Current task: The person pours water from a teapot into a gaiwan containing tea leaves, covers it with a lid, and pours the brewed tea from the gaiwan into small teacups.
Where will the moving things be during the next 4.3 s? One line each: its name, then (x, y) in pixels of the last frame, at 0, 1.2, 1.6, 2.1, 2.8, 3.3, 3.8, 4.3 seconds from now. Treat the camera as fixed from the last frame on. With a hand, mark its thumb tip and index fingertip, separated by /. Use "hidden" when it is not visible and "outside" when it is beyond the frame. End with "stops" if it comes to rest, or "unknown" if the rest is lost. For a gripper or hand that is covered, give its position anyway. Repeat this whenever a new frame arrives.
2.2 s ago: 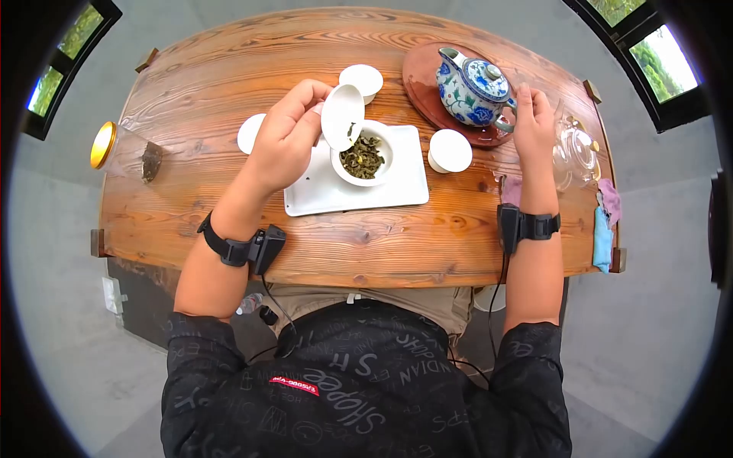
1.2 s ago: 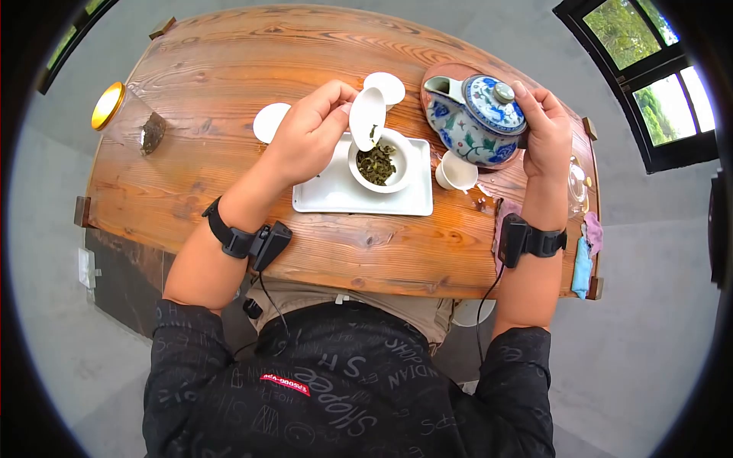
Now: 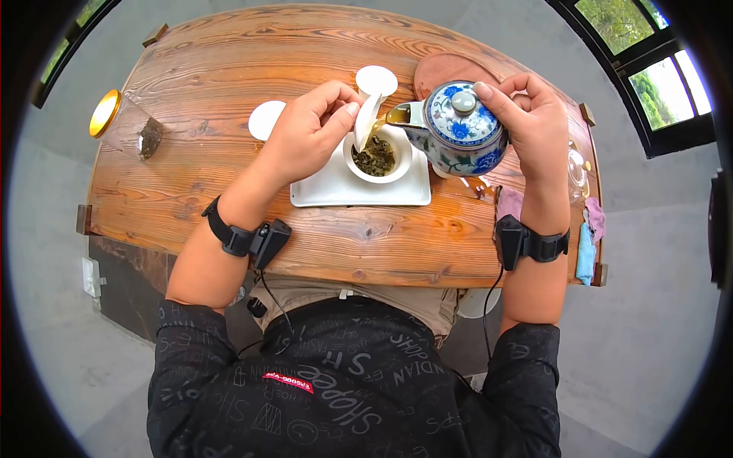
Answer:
blue and white floral teapot: (460, 128) hidden (465, 128) (490, 100) (488, 107) (473, 109) stops
white gaiwan lid: (366, 121) (362, 121) (363, 121) (365, 129) (368, 132) (370, 132) (377, 139) (389, 150)
left hand: (353, 107)/(359, 109) (352, 101)/(353, 110) (354, 101)/(354, 111) (358, 109)/(356, 113) (364, 127)/(360, 114) (362, 131)/(363, 113) (372, 138)/(375, 119) (387, 153)/(391, 134)

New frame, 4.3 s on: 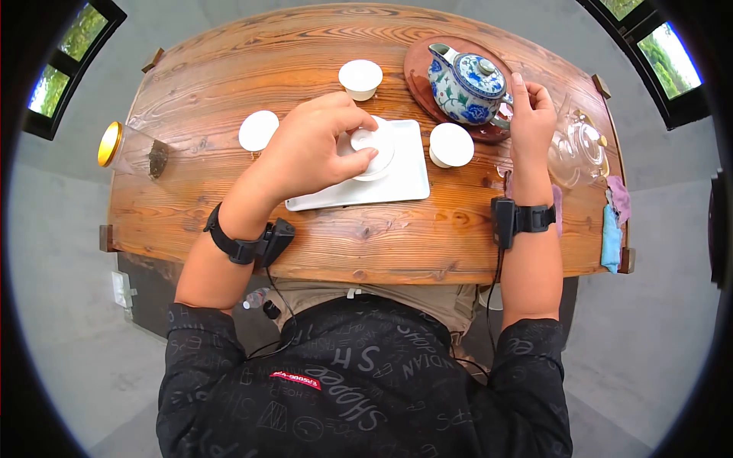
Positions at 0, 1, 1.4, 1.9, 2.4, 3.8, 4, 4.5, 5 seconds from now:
left hand: (366, 149)/(369, 128) (367, 144)/(366, 120) (370, 150)/(371, 127) (370, 151)/(369, 128) (319, 99)/(313, 91) (252, 73)/(255, 87) stops
right hand: (516, 74)/(513, 85) (521, 76)/(519, 87) (520, 76)/(517, 86) (520, 76)/(519, 87) (522, 74)/(522, 84) (361, 150)/(357, 132) (362, 149)/(358, 132) (363, 149)/(359, 131) (359, 148)/(359, 126)

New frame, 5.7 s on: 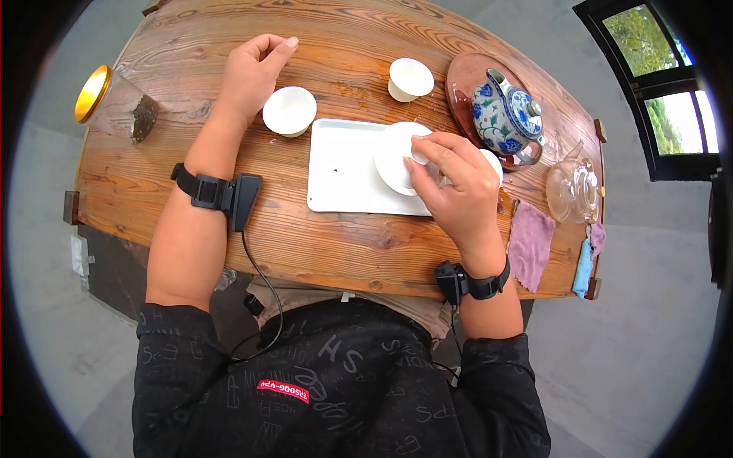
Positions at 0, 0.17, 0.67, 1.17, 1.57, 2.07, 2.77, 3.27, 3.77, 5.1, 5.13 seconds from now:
white gaiwan lid: (410, 156) (410, 156) (413, 157) (412, 157) (411, 157) (412, 157) (411, 157) (415, 157) (495, 172) (520, 179) (519, 178)
white gaiwan bowl with tea leaves: (405, 166) (405, 166) (405, 166) (405, 166) (405, 166) (405, 166) (410, 165) (412, 165) (485, 176) (514, 180) (513, 179)
right hand: (412, 161)/(417, 143) (412, 160)/(419, 143) (413, 160)/(422, 142) (412, 162)/(419, 143) (412, 162)/(418, 143) (407, 170)/(434, 151) (394, 199)/(421, 156) (395, 191)/(426, 158) (465, 202)/(506, 171) (514, 202)/(521, 173) (514, 201)/(521, 172)

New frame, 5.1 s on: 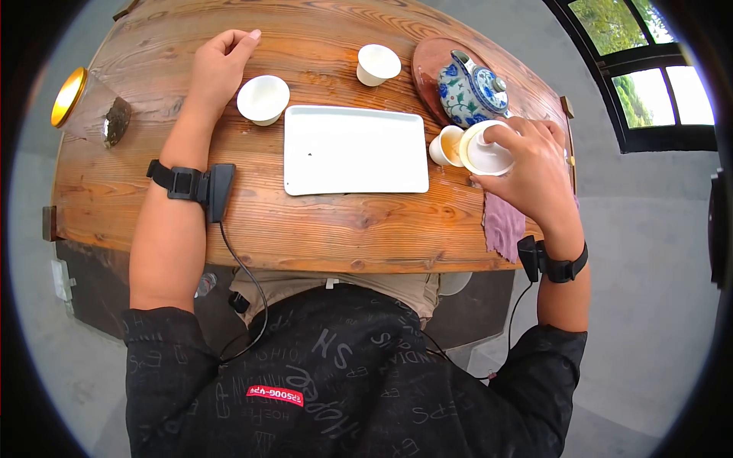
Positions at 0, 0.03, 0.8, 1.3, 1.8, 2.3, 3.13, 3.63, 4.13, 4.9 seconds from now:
white gaiwan lid: (490, 149) (490, 149) (501, 142) (499, 138) (500, 129) (441, 60) (405, 36) (409, 24) (408, 19) (391, 24)
white gaiwan bowl with tea leaves: (484, 151) (484, 151) (494, 144) (491, 145) (491, 137) (434, 70) (398, 41) (401, 29) (400, 24) (385, 28)
right hand: (487, 171)/(491, 143) (487, 171)/(491, 142) (496, 166)/(501, 134) (484, 166)/(503, 134) (486, 153)/(510, 124) (424, 84)/(445, 44) (417, 52)/(387, 35) (418, 48)/(397, 25) (416, 38)/(397, 21) (400, 36)/(383, 32)

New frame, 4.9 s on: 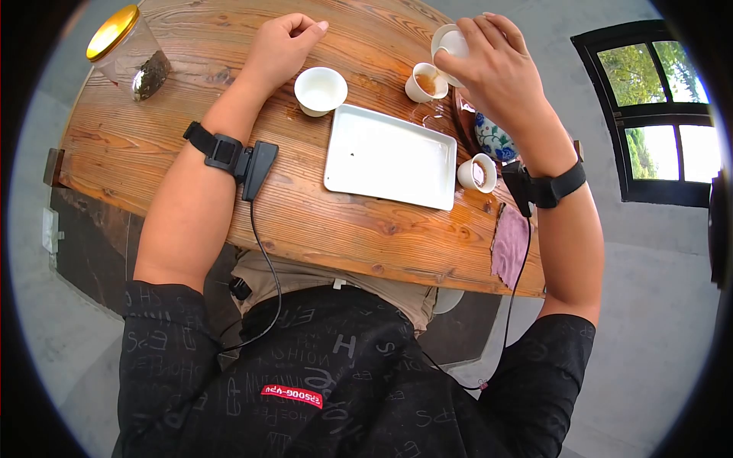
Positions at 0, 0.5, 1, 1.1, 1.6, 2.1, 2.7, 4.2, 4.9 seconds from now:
white gaiwan lid: (457, 52) (461, 50) (467, 47) (466, 47) (458, 51) (456, 51) (463, 51) (423, 157) (433, 159)
white gaiwan bowl with tea leaves: (451, 54) (456, 53) (461, 52) (460, 52) (452, 55) (451, 53) (457, 53) (409, 163) (414, 162)
left hand: (326, 25)/(318, 35) (325, 25)/(317, 35) (326, 25)/(318, 35) (326, 25)/(318, 35) (325, 25)/(317, 35) (325, 25)/(316, 35) (324, 26)/(316, 36) (432, 138)/(431, 120) (434, 158)/(435, 139)
right hand: (460, 64)/(449, 58) (468, 64)/(455, 54) (472, 56)/(461, 52) (472, 61)/(458, 53) (463, 65)/(450, 58) (464, 64)/(451, 60) (469, 64)/(456, 55) (398, 184)/(431, 153) (552, 140)/(550, 143)

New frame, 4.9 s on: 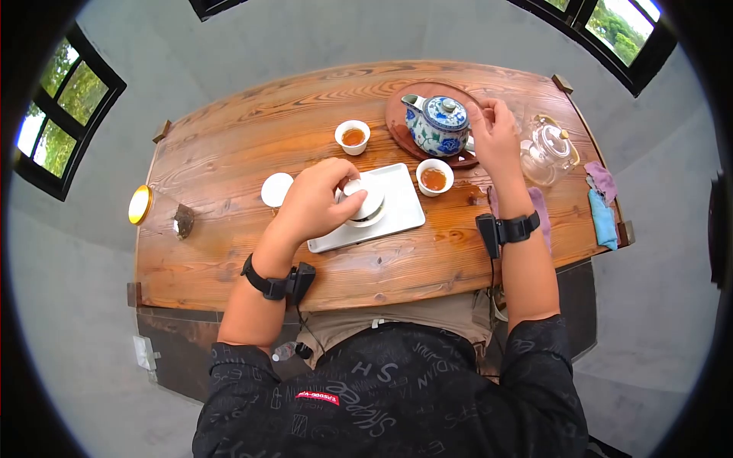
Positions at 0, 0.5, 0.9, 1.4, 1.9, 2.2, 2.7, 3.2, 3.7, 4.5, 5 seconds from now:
blue and white floral teapot: (438, 126) (440, 124) (440, 115) (402, 156) (395, 164) (394, 164) (394, 164) (396, 164) (398, 163) stops
white gaiwan lid: (361, 196) (338, 176) (339, 177) (340, 179) stops
left hand: (361, 194)/(354, 181) (322, 164)/(334, 166) (321, 167)/(332, 168) (323, 170)/(335, 167) (322, 172)/(335, 169) stops
right hand: (471, 103)/(479, 105) (474, 98)/(467, 109) (478, 78)/(470, 88) (424, 97)/(423, 109) (409, 106)/(414, 117) stops

